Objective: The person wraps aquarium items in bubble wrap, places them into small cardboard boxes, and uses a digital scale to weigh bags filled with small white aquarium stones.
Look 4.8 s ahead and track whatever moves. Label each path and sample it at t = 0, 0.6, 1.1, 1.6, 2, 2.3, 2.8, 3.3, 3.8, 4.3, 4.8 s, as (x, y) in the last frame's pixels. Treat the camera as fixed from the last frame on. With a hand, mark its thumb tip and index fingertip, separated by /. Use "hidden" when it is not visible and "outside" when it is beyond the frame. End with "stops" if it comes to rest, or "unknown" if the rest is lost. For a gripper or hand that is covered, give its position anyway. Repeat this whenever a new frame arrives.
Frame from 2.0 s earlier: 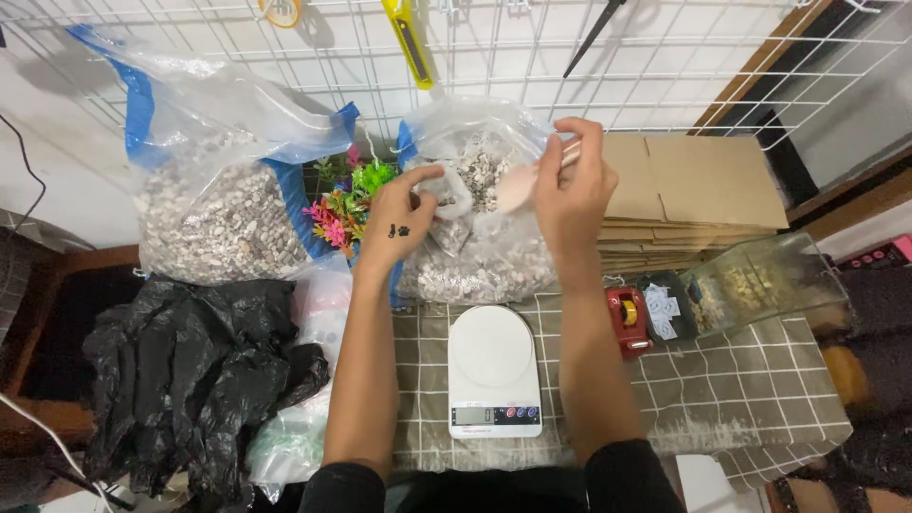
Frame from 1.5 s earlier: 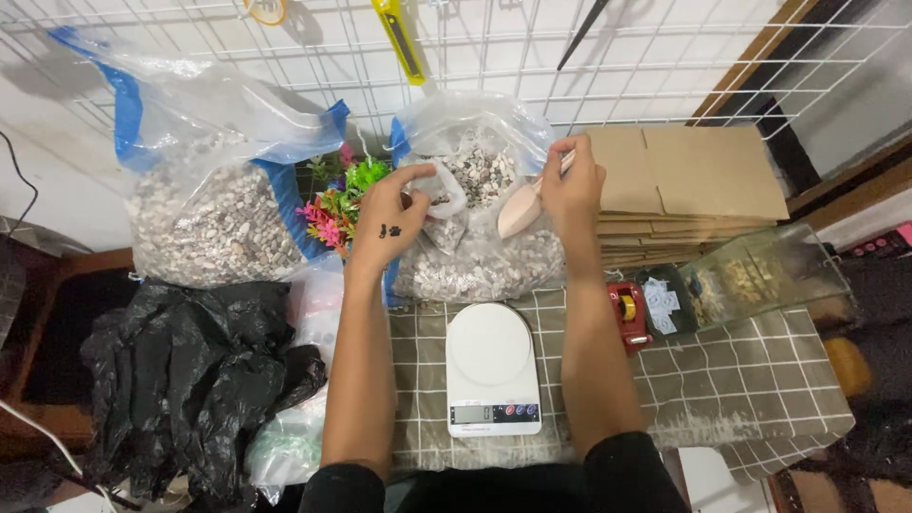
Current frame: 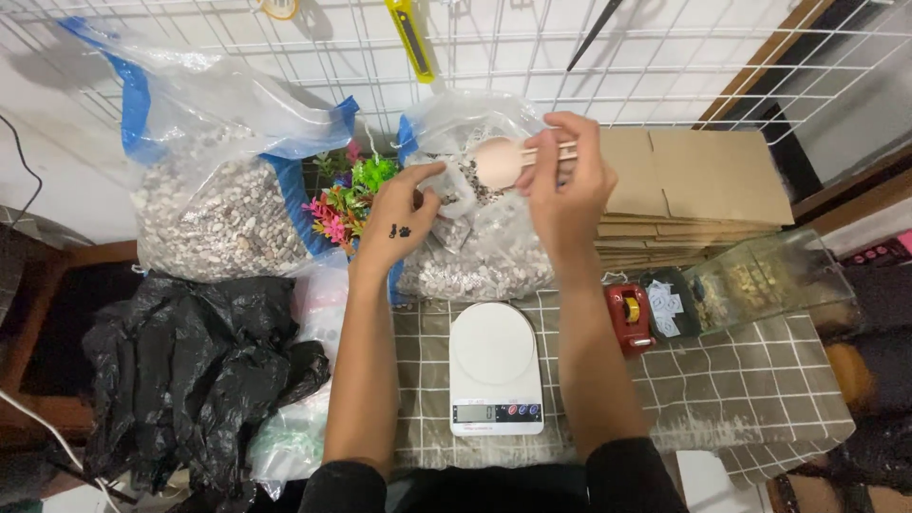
pale pink plastic scoop: (504, 161) (505, 193) (505, 193) (505, 193) (505, 193) (505, 193) (505, 193) (489, 188) (554, 236) (549, 278) (554, 293)
small clear bag of white stones: (450, 207) (459, 216) (486, 311) (518, 351) (492, 346) (492, 348) (492, 348) (492, 348) (492, 348) (494, 350) (495, 339)
left hand: (427, 187)/(443, 166) (431, 202)/(463, 179) (464, 280)/(492, 251) (474, 370)/(482, 333) (442, 354)/(458, 334) (439, 354)/(453, 329) (438, 329)/(459, 308) (441, 332)/(462, 323) (443, 341)/(460, 327) (500, 381)/(477, 320) (479, 358)/(474, 316)
right hand: (545, 137)/(543, 121) (529, 212)/(530, 189) (502, 339)/(514, 252) (515, 332)/(524, 290) (500, 335)/(496, 297) (582, 309)/(564, 277) (548, 272)/(537, 249) (525, 221)/(516, 203) (627, 260)/(624, 235) (608, 273)/(593, 263) (616, 284)/(601, 274)

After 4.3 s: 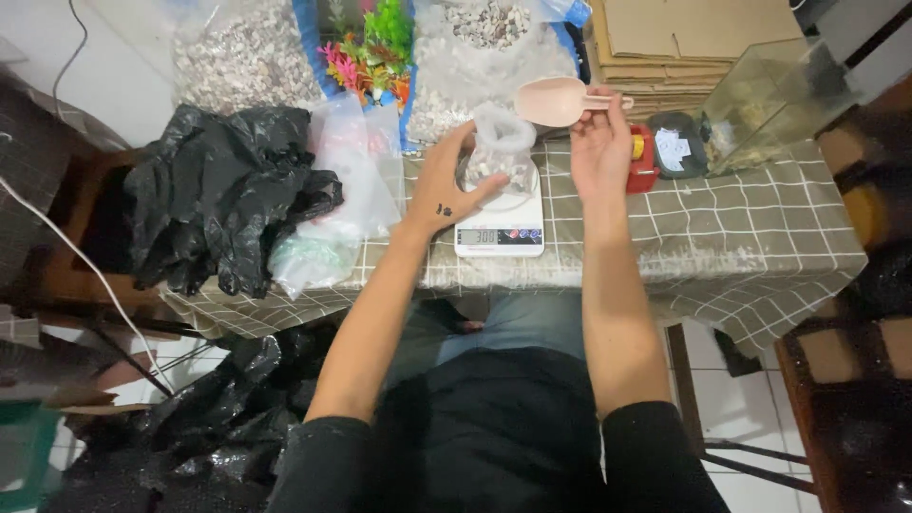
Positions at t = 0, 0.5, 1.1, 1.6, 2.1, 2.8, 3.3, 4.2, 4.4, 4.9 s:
pale pink plastic scoop: (557, 103) (561, 103) (555, 121) (557, 136) (545, 132) (541, 29) (579, 102) (544, 134) (546, 131) (557, 125)
left hand: (505, 177)/(484, 121) (486, 163)/(482, 132) (499, 171)/(487, 141) (508, 184)/(504, 137) (495, 182)/(513, 133) (467, 143)/(474, 127) (459, 144)/(470, 137) (492, 163)/(494, 145) (474, 154)/(499, 122) (472, 164)/(488, 159)
right hand: (617, 96)/(602, 89) (623, 93)/(608, 85) (615, 94)/(597, 83) (599, 95)/(580, 99) (582, 102)/(571, 108) (586, 14)/(581, 12) (652, 80)/(638, 74) (589, 104)/(579, 110) (593, 103)/(580, 110) (611, 104)/(604, 109)

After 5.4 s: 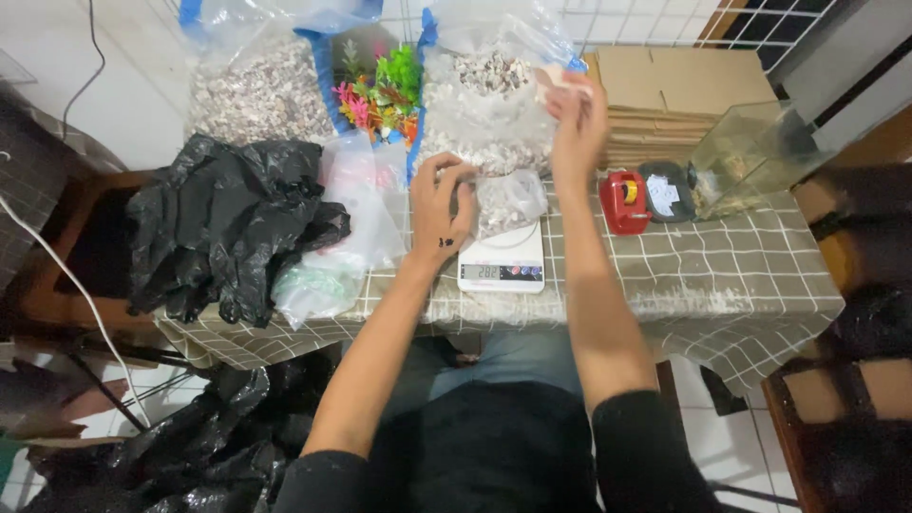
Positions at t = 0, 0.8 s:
pale pink plastic scoop: (559, 83) (549, 173)
left hand: (461, 183)/(474, 170) (505, 196)/(499, 165)
right hand: (562, 93)/(563, 76) (599, 125)/(594, 127)

